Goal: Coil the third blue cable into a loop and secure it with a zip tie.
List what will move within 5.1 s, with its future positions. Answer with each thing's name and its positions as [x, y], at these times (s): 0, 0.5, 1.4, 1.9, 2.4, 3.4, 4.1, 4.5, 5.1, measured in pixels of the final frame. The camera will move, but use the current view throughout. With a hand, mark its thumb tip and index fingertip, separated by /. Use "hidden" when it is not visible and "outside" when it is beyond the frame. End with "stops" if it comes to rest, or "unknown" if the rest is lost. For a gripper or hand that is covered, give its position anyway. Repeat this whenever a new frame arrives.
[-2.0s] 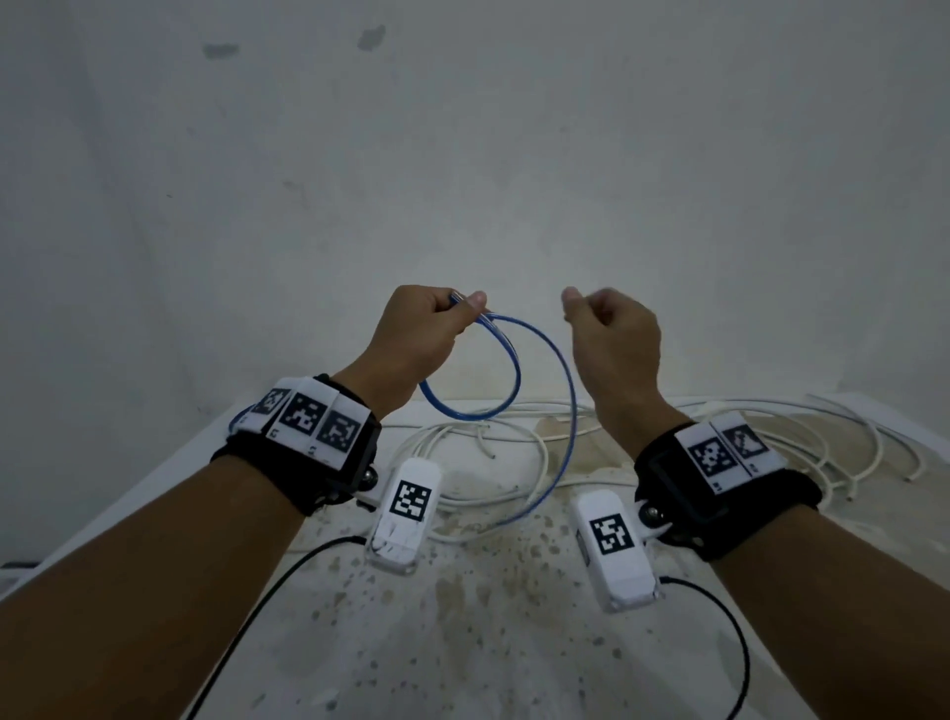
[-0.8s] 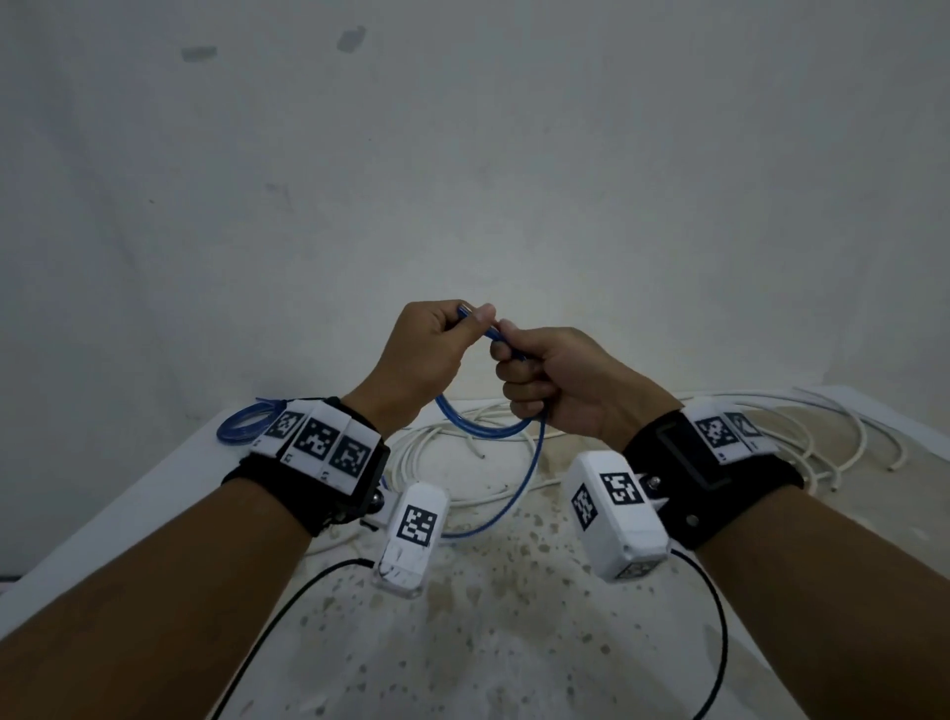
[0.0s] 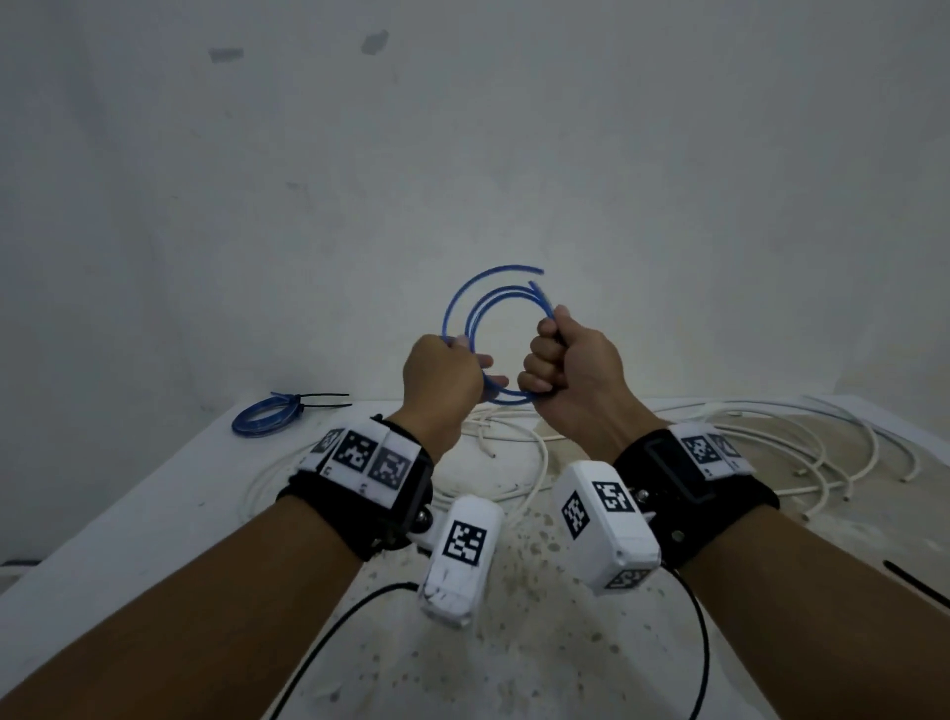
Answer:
blue cable: [502, 330] [488, 335] [488, 329] [499, 324] [474, 344] [457, 383] [482, 442] [487, 451] [574, 486]
left hand: [457, 337]/[473, 347] [437, 291]/[465, 315] [430, 342]/[449, 336] [443, 310]/[461, 303] [433, 303]/[459, 294] [458, 303]/[452, 341] [485, 363]/[473, 382] [475, 370]/[473, 393] [571, 409]/[572, 434]
right hand: [559, 310]/[548, 334] [531, 314]/[529, 342] [547, 312]/[533, 334] [547, 304]/[536, 330] [513, 319]/[510, 351] [491, 313]/[472, 374] [489, 372]/[496, 401] [501, 377]/[500, 408] [589, 417]/[595, 450]

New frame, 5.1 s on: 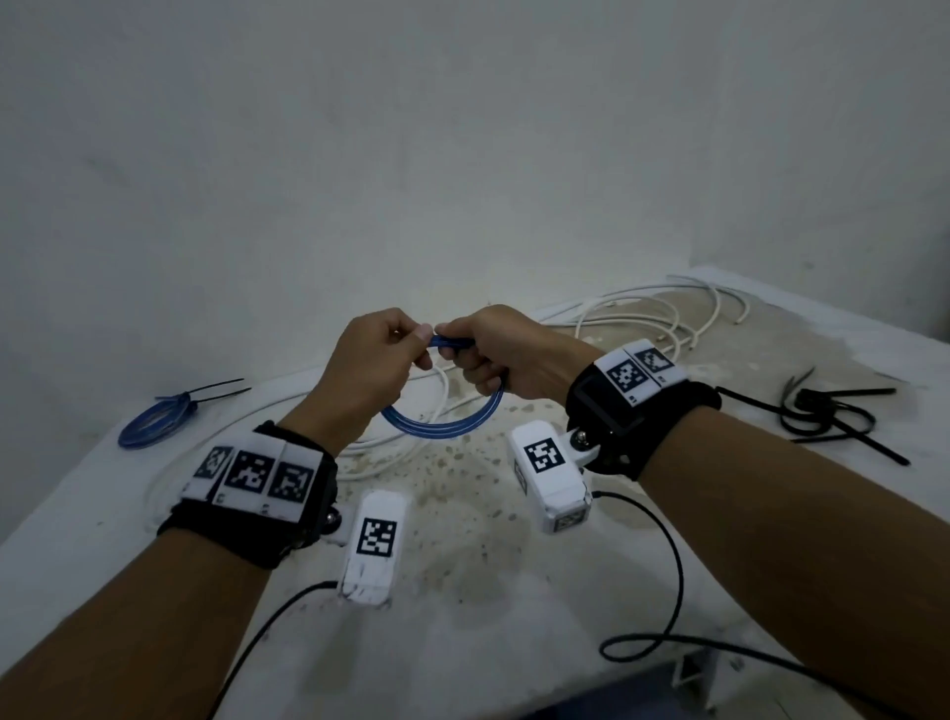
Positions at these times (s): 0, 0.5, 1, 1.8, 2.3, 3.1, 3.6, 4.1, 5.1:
blue cable: [442, 392] [526, 401] [565, 408] [557, 415] [554, 409] [343, 440] [378, 411] [395, 411] [374, 417]
black zip tie: hidden hidden hidden [803, 400] [680, 346] [340, 424] [367, 393] [413, 380] [382, 400]
left hand: [424, 324]/[430, 346] [512, 333]/[516, 356] [562, 337]/[566, 360] [551, 346]/[556, 368] [544, 339]/[551, 359] [324, 379]/[328, 403] [345, 357]/[353, 358] [371, 366]/[384, 375] [359, 365]/[367, 380]
right hand: [445, 328]/[451, 355] [534, 330]/[530, 370] [580, 334]/[573, 377] [832, 363]/[837, 376] [711, 311]/[709, 322] [333, 369]/[356, 385] [333, 315]/[373, 356] [350, 320]/[382, 346] [344, 332]/[355, 343]

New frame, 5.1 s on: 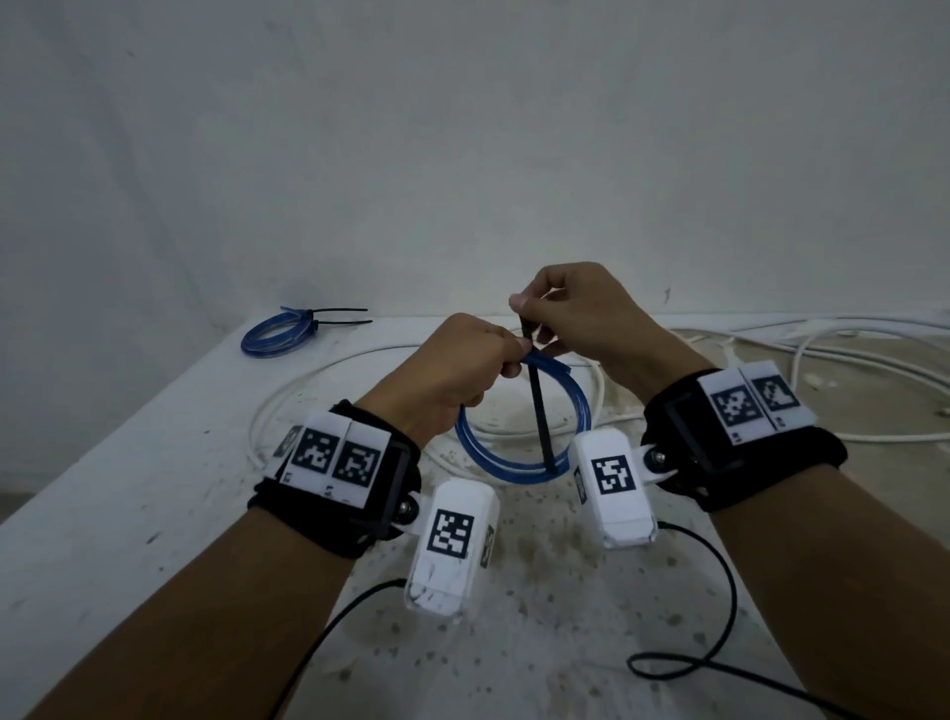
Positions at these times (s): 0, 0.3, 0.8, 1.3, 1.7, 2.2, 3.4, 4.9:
blue cable: [522, 417] [495, 353] [500, 378] [499, 378] [506, 388] [506, 389] [510, 396] [549, 400]
black zip tie: [537, 398] [494, 321] [503, 290] [488, 291] [503, 300] [502, 301] [520, 308] [579, 311]
left hand: [521, 344]/[525, 366] [478, 293]/[485, 306] [489, 306]/[490, 324] [486, 310]/[491, 327] [502, 324]/[508, 345] [499, 327]/[505, 343] [522, 322]/[531, 338] [559, 315]/[579, 328]
right hand: [513, 297]/[522, 313] [527, 328]/[491, 317] [495, 278]/[487, 275] [504, 282]/[498, 277] [517, 283]/[513, 286] [517, 290]/[515, 291] [521, 281]/[519, 277] [584, 255]/[579, 283]

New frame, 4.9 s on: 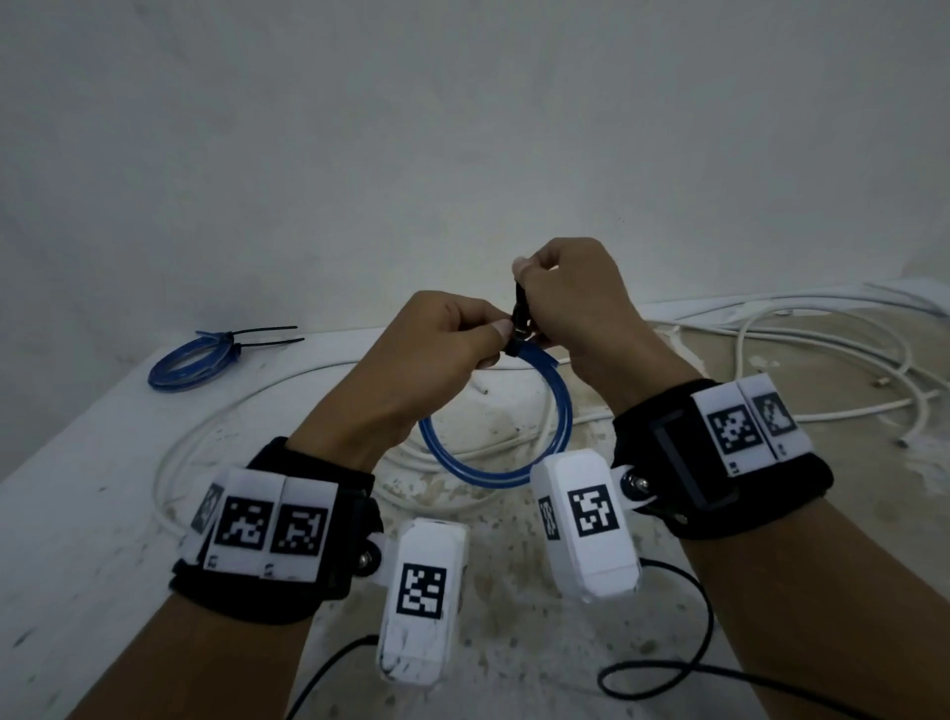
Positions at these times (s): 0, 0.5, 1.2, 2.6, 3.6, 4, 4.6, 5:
blue cable: [496, 416] [500, 422] [482, 399] [505, 417] [484, 382] [495, 395] [473, 392] [485, 331]
black zip tie: [520, 315] [527, 320] [499, 283] [516, 298] [488, 262] [502, 264] [491, 318] [513, 272]
left hand: [498, 320]/[522, 333] [500, 332]/[527, 343] [463, 314]/[479, 324] [501, 330]/[510, 354] [463, 279]/[470, 289] [483, 306]/[504, 319] [471, 294]/[493, 303] [439, 257]/[460, 297]
right hand: [520, 253]/[518, 283] [532, 261]/[529, 286] [477, 286]/[484, 311] [500, 296]/[512, 326] [462, 259]/[464, 306] [486, 269]/[478, 300] [469, 262]/[464, 315] [507, 221]/[513, 269]

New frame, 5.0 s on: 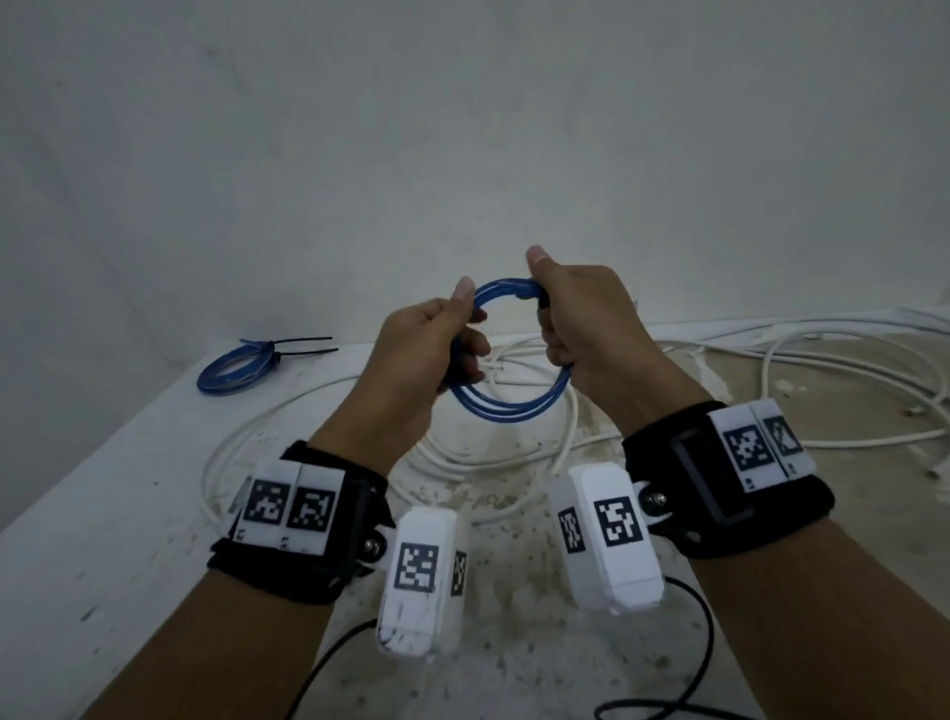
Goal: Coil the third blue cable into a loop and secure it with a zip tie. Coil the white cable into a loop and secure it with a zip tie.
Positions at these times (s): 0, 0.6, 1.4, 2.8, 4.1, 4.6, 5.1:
blue cable: [509, 350] [405, 336] [279, 355] [231, 352] stops
black zip tie: [537, 295] [464, 251] [318, 281] [287, 323] stops
white cable: [497, 445] [497, 445] [497, 445] [497, 445] [526, 337] [552, 315] [530, 381]
left hand: [468, 281]/[487, 318] [321, 286]/[358, 302] [183, 311]/[229, 328] [207, 392]/[220, 398] [517, 432]/[513, 408] [466, 245]/[482, 244] [348, 298]/[380, 293]
right hand: [533, 248]/[537, 293] [430, 277]/[426, 297] [291, 313]/[295, 325] [330, 329]/[337, 325] [662, 322]/[662, 339] [666, 341]/[667, 356] [753, 375]/[741, 373]

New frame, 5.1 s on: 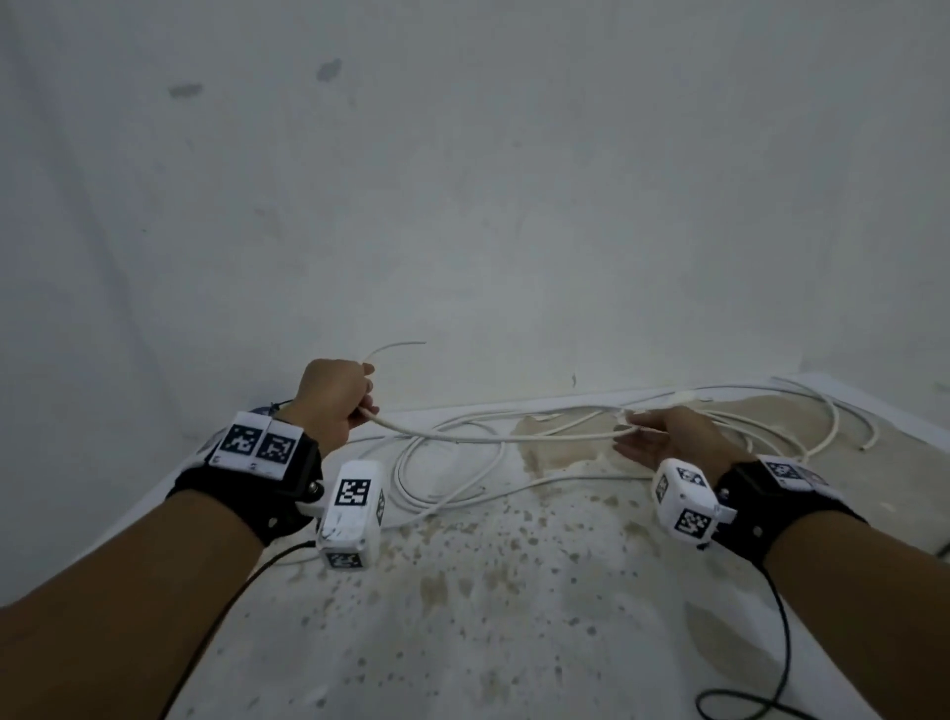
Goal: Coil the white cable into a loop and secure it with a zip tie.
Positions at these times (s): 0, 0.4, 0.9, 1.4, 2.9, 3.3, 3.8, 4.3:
white cable: [490, 439] [477, 563] [448, 574] [504, 535] [556, 429] [494, 448] [481, 393] [500, 446]
left hand: [357, 378]/[379, 374] [333, 379]/[352, 378] [325, 397]/[345, 399] [393, 394]/[407, 383] [448, 402]/[455, 400] [403, 326]/[425, 331] [400, 265]/[420, 264] [462, 431]/[453, 469]
right hand: [637, 424]/[629, 423] [593, 469]/[599, 479] [581, 465]/[581, 474] [573, 337]/[559, 354] [664, 351]/[635, 356] [636, 365]/[609, 379] [575, 325]/[562, 355] [594, 362]/[577, 378]

